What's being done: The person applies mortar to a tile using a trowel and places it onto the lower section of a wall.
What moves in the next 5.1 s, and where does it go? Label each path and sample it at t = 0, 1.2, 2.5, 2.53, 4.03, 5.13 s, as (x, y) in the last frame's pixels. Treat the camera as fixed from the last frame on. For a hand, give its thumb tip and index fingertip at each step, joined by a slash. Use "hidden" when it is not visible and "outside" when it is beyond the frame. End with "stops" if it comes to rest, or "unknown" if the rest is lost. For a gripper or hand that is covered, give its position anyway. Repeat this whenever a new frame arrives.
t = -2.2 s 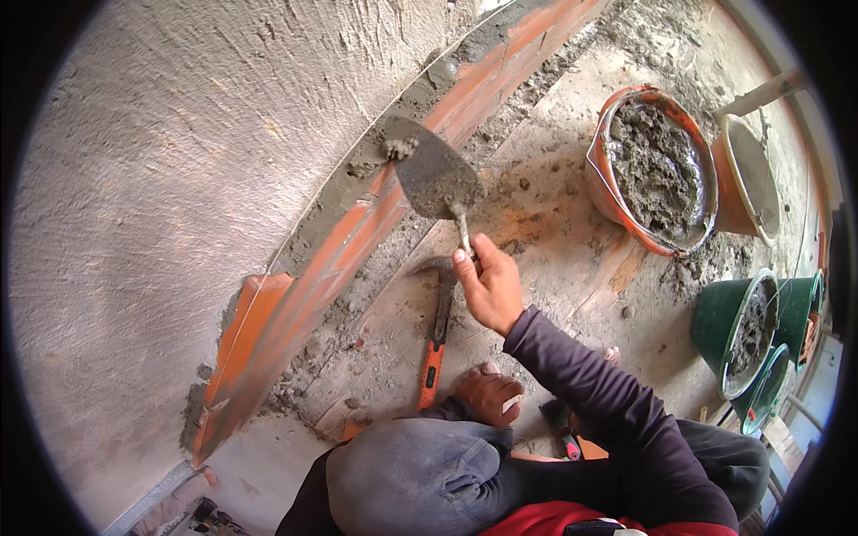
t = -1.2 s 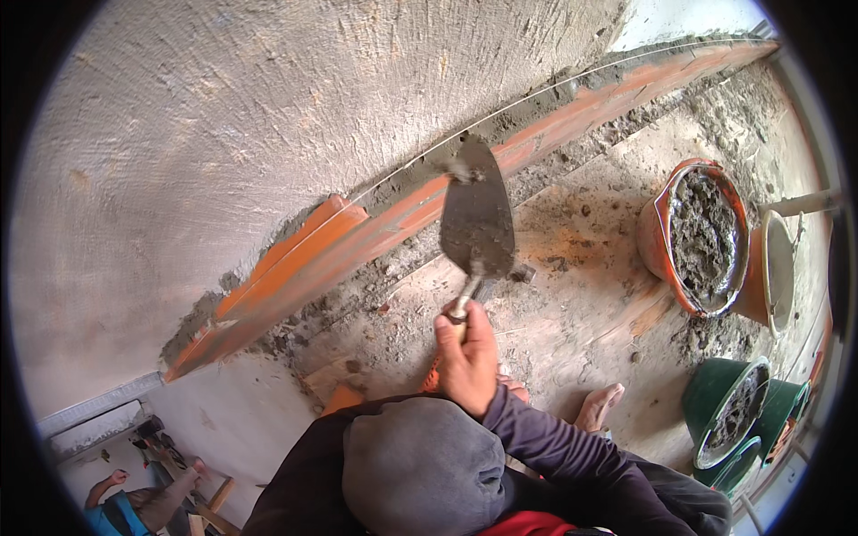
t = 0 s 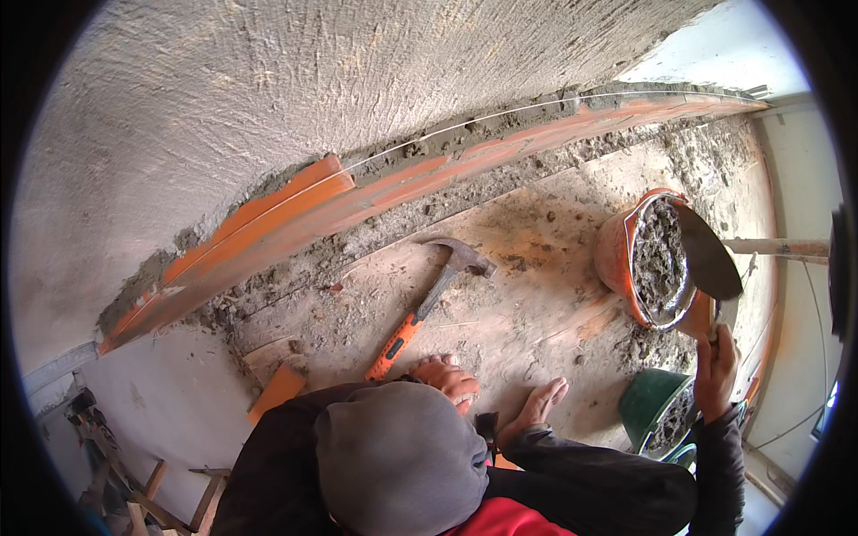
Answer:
steel trowel with wooden handle: (711, 268) (475, 233) (477, 224) (476, 225) (652, 330) (644, 372)
left hand: (464, 403)/(470, 389) (464, 402)/(470, 388) (464, 400)/(469, 389) (464, 400)/(469, 389) (453, 400)/(456, 391) (445, 345)/(442, 344)
right hand: (704, 337)/(709, 333) (526, 303)/(550, 305) (514, 232)/(526, 237) (514, 233)/(527, 237) (632, 376)/(643, 367) (618, 416)/(607, 420)

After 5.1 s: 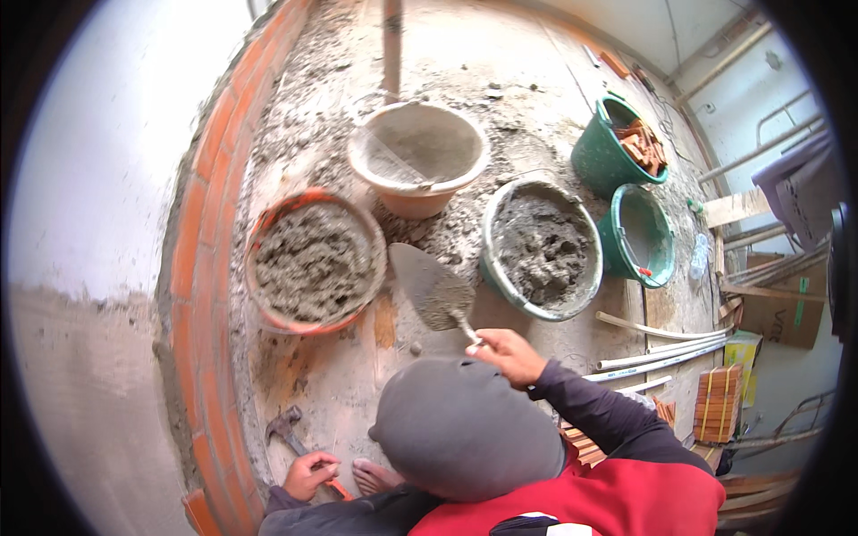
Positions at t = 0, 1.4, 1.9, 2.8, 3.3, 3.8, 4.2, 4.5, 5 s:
steel trowel with wooden handle: (440, 297) (303, 155) (268, 183) (333, 184) (377, 176) (556, 97) (517, 106) (551, 109) (565, 101)
ribbed orange terracotta tile: hidden hidden hidden (663, 118) (664, 139) (651, 209) (611, 232) (596, 250) (582, 283)
left hand: (333, 468)/(337, 465) (331, 321)/(323, 328) (316, 328)/(313, 328) (358, 338)/(353, 339) (394, 351)/(386, 345) (569, 244)/(562, 235) (594, 229)/(592, 217) (590, 258)/(580, 239) (588, 266)/(579, 236)
right hand: (469, 351)/(476, 358) (635, 136)/(635, 138) (624, 134)/(630, 137) (687, 121)/(694, 114) (689, 140)/(696, 131) (687, 215)/(695, 192) (629, 279)/(647, 262) (595, 313)/(610, 301) (563, 180)/(572, 183)

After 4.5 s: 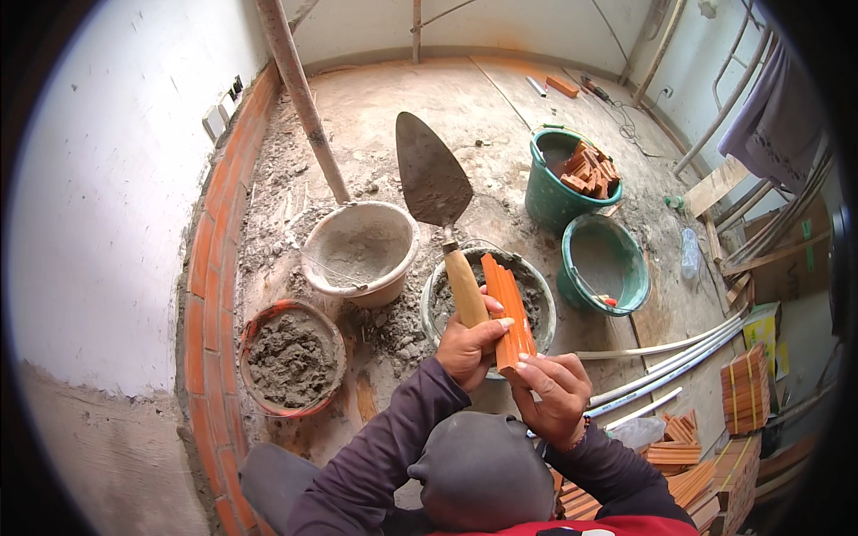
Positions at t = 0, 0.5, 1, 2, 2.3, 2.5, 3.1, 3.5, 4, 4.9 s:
steel trowel with wooden handle: (438, 194) (447, 183) (565, 199) (550, 314) (547, 297) (542, 317) (542, 328) (541, 331) (537, 335) (556, 307)
ribbed orange terracotta tile: (508, 316) (509, 347) (431, 304) (250, 316) (257, 314) (262, 315) (266, 316) (267, 318) (274, 316) (277, 320)
left hand: (506, 324)/(496, 307) (509, 330)/(500, 303) (432, 340)/(413, 274) (210, 334)/(229, 279) (219, 329)/(237, 277) (221, 329)/(239, 278) (223, 326)/(242, 278) (226, 330)/(247, 280) (233, 327)/(253, 278) (239, 330)/(259, 285)
right hand: (517, 375)/(520, 365) (451, 265)/(473, 259) (602, 251)/(610, 261) (585, 311)/(592, 314) (581, 292)/(588, 295) (575, 311)/(583, 313) (586, 321)/(590, 327) (582, 326)/(589, 327) (569, 332)/(584, 324) (586, 294)/(598, 286)

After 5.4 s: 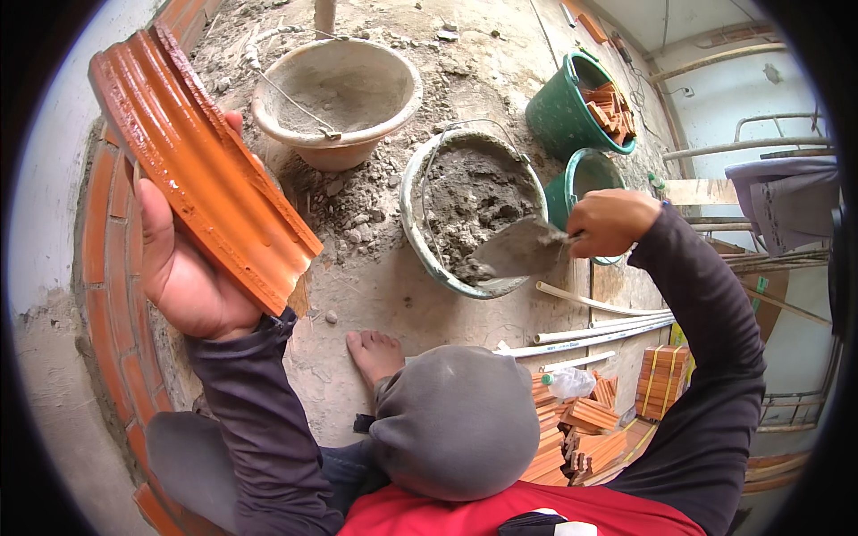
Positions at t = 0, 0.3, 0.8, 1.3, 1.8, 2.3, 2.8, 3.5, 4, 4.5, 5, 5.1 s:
steel trowel with wooden handle: (530, 248) (555, 209) (539, 245) (524, 260) (527, 265) (563, 247) (538, 233) (544, 219) (573, 221) (529, 226) (555, 233) (566, 222)
ribbed orange terracotta tile: (205, 174) (214, 167) (209, 174) (230, 164) (298, 146) (460, 209) (481, 221) (480, 224) (476, 219) (466, 219) (469, 218) (474, 220)
left hand: (137, 189)/(184, 112) (141, 179)/(190, 101) (135, 182)/(183, 103) (165, 178)/(191, 107) (250, 155)/(273, 108) (438, 201)/(440, 166) (460, 215)/(459, 178) (455, 215)/(470, 181) (445, 203)/(469, 173) (441, 199)/(456, 167) (442, 200)/(463, 170) (447, 202)/(465, 172)
right hand: (581, 246)/(594, 238) (605, 222)/(608, 222) (582, 251)/(586, 250) (562, 269)/(572, 262) (568, 297)/(575, 311) (568, 355)/(557, 330) (524, 341)/(536, 302) (531, 334)/(542, 298) (584, 334)/(571, 317) (586, 297)/(594, 318) (619, 287)/(625, 318) (623, 295)/(631, 321)

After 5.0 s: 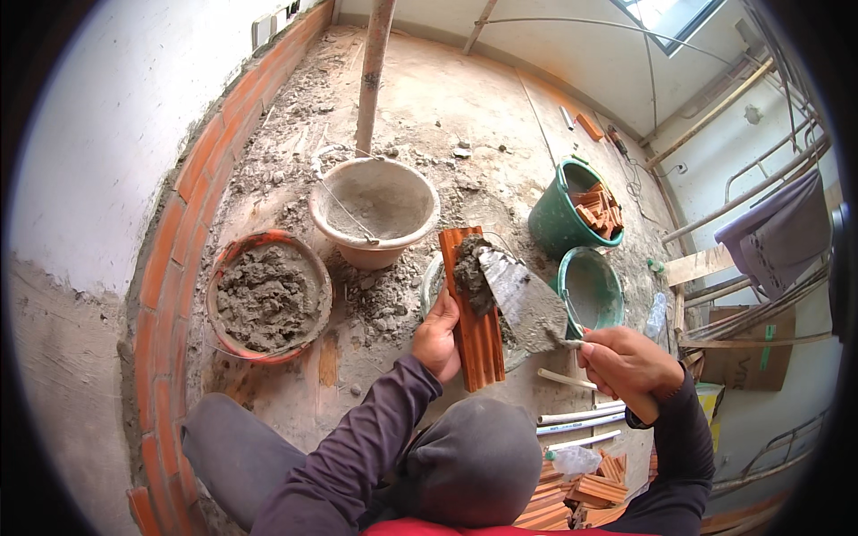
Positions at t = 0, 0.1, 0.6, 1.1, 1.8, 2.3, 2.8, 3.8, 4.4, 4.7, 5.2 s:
steel trowel with wooden handle: (532, 314) (541, 305) (539, 330) (558, 308) (528, 315) (529, 318) (537, 334) (521, 330) (515, 340) (506, 336) (537, 318)
ribbed orange terracotta tile: (472, 308) (476, 309) (488, 317) (431, 284) (399, 274) (374, 267) stops
left hand: (452, 293)/(468, 272) (455, 295)/(470, 274) (468, 304)/(479, 281) (402, 264)/(420, 241) unknown
right hand: (584, 347)/(594, 373) (588, 353)/(599, 374) (579, 380)/(594, 386) (592, 357)/(601, 362) (559, 316)/(564, 319) (565, 330)/(569, 334) (578, 342)/(582, 344) (565, 340)/(569, 344) (544, 346)/(548, 349) (542, 340)/(546, 341) (575, 323)/(579, 326)

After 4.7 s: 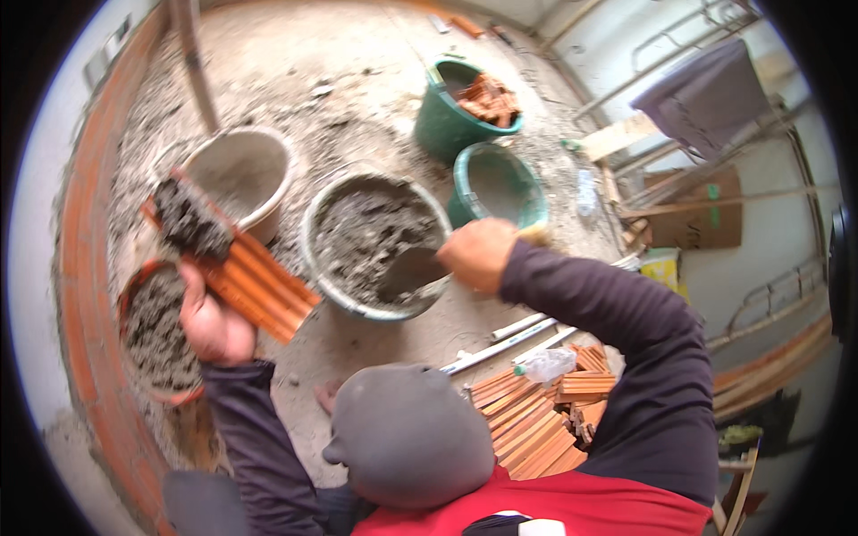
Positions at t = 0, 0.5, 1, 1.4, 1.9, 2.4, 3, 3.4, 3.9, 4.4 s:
steel trowel with wooden handle: (417, 271) (446, 240) (436, 266) (434, 274) (430, 287) (440, 291) (448, 265) (443, 276) stops
ribbed orange terracotta tile: (231, 257) (234, 257) (237, 254) (242, 257) (251, 254) (266, 247) (328, 239) (323, 238) (327, 242) (330, 242)
left hand: (184, 271)/(200, 231) (185, 265)/(198, 230) (190, 260)/(204, 225) (198, 262)/(208, 229) (213, 258)/(221, 226) (232, 254)/(237, 222) (302, 243)/(301, 210) (302, 246)/(303, 215) (302, 246)/(303, 214) (292, 232)/(306, 200)
right hand: (459, 263)/(465, 263) (492, 233)/(498, 235) (478, 258)/(480, 253) (473, 263)/(480, 256) (475, 279)/(488, 277) (486, 305)/(497, 310) (485, 352)/(479, 335) (469, 359)/(470, 327) (475, 370)/(476, 338) (463, 363)/(463, 339)

